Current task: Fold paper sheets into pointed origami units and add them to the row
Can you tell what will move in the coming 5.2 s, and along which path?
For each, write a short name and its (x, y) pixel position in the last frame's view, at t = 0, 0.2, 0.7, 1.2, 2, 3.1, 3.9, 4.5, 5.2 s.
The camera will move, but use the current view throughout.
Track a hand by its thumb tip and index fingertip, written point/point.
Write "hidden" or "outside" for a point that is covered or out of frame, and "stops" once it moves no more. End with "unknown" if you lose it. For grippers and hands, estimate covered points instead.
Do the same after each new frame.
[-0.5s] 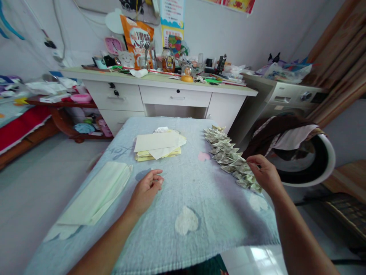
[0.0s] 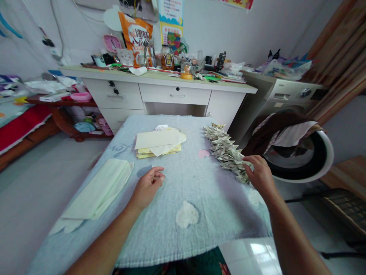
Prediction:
cream paper sheet with handwriting: (157, 139) (157, 139) (157, 139) (155, 138) (151, 138) (162, 165) (168, 171) (171, 171) (172, 169)
left hand: (164, 177)/(164, 171) (164, 177)/(164, 171) (164, 178)/(166, 174) (161, 176)/(163, 173) (159, 177)/(159, 169) (150, 172)/(152, 169) (156, 172)/(157, 168) (141, 168)/(149, 164) (165, 182)/(169, 180)
right hand: (245, 164)/(243, 161) (244, 167)/(242, 165) (188, 170)/(185, 171) (160, 154)/(160, 148) (168, 141)/(166, 143) (181, 168)/(181, 170) (189, 174)/(181, 158) (181, 173)/(180, 172) (184, 173)/(181, 168)

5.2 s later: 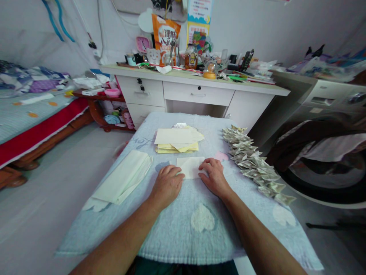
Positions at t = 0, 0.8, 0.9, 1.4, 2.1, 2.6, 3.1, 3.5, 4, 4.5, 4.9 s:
cream paper sheet with handwriting: (190, 168) (187, 166) (186, 167) (186, 169) (185, 174) stops
left hand: (181, 181)/(186, 179) (179, 175)/(180, 166) (181, 175)/(183, 167) (179, 174)/(180, 169) (177, 181)/(179, 179) (179, 183)/(181, 184) (180, 183)/(180, 183) stops
right hand: (201, 174)/(199, 169) (196, 177)/(192, 177) (194, 178)/(191, 178) (194, 186)/(189, 182) (188, 192)/(190, 191) (191, 185)/(195, 186) (193, 182)/(195, 185) stops

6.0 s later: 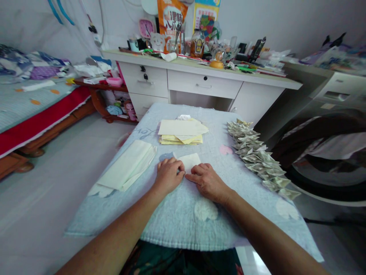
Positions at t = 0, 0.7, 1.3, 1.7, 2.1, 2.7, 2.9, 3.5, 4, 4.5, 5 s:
cream paper sheet with handwriting: (189, 164) (192, 167) (193, 167) (193, 167) (189, 168) (190, 177) (189, 177) (188, 178) (188, 178) (188, 178) (192, 178)
left hand: (182, 172)/(182, 172) (182, 172)/(183, 172) (183, 172)/(182, 150) (185, 170)/(176, 144) (185, 164)/(181, 154) (185, 172)/(187, 164) (185, 172)/(187, 164) (185, 173)/(191, 167) (187, 172)/(191, 170) stops
right hand: (195, 181)/(183, 178) (212, 195)/(199, 187) (193, 167)/(190, 150) (193, 158)/(191, 159) (195, 162)/(194, 159) (197, 170)/(192, 167) (196, 174)/(191, 172) (196, 179)/(189, 175) (196, 180)/(189, 175) (196, 181)/(188, 175) (212, 193)/(203, 187)

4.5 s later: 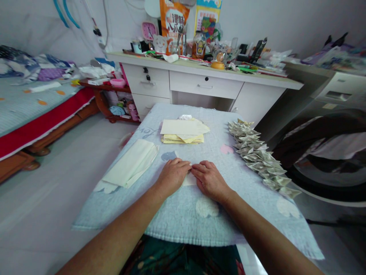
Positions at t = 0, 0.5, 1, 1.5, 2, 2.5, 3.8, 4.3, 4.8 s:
left hand: (189, 171)/(192, 168) (187, 173)/(191, 170) (187, 171)/(191, 170) (187, 176)/(191, 172) (189, 174)/(191, 172) (186, 178)/(188, 179) (181, 175)/(183, 171) (173, 175)/(176, 177) (183, 176)/(175, 177)
right hand: (197, 178)/(189, 173) (213, 190)/(204, 185) (199, 186)/(196, 174) (195, 187)/(194, 175) (194, 183)/(194, 175) (198, 179)/(195, 177) (199, 172)/(201, 170) (205, 172)/(199, 175) (186, 175)/(195, 173)

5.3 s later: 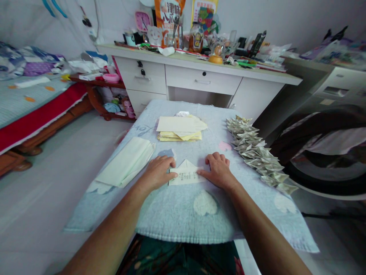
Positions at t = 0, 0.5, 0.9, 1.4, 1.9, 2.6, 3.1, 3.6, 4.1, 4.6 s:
cream paper sheet with handwriting: (186, 173) (188, 174) (193, 161) (196, 159) (194, 164) (192, 165) stops
left hand: (175, 175)/(174, 170) (176, 174)/(176, 172) (184, 163)/(180, 161) (193, 171)/(192, 161) (182, 172)/(192, 164) (179, 171)/(183, 171) (182, 170)/(182, 172) (181, 165)/(179, 168) (180, 166)/(175, 168) (179, 165)/(175, 167)
right hand: (199, 171)/(206, 164) (207, 171)/(200, 162) (203, 161)/(207, 146) (196, 166)/(192, 163) (206, 166)/(200, 164) (208, 170)/(201, 169) (205, 168)/(203, 170) (204, 163)/(204, 167) stops

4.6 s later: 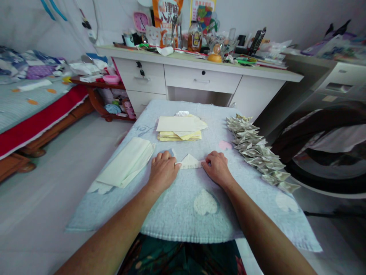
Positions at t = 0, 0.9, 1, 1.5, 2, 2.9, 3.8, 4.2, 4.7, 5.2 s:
cream paper sheet with handwriting: (190, 162) (190, 162) (190, 162) (189, 162) (189, 162) (188, 163) (185, 162) stops
left hand: (179, 165)/(174, 167) (180, 166)/(184, 164) (178, 166)/(184, 166) (183, 168)/(183, 166) (179, 166)/(179, 166) (176, 170)/(180, 166) (180, 169)/(180, 161) (178, 166)/(177, 164) (178, 163)/(175, 166) (177, 164)/(173, 167)
right hand: (203, 162)/(206, 166) (202, 164)/(197, 166) (200, 165)/(197, 167) (186, 165)/(195, 163) (194, 166)/(202, 161) (196, 168)/(196, 160) (192, 166)/(190, 164) (192, 167)/(190, 163) (191, 171)/(181, 166) (184, 181)/(179, 169)

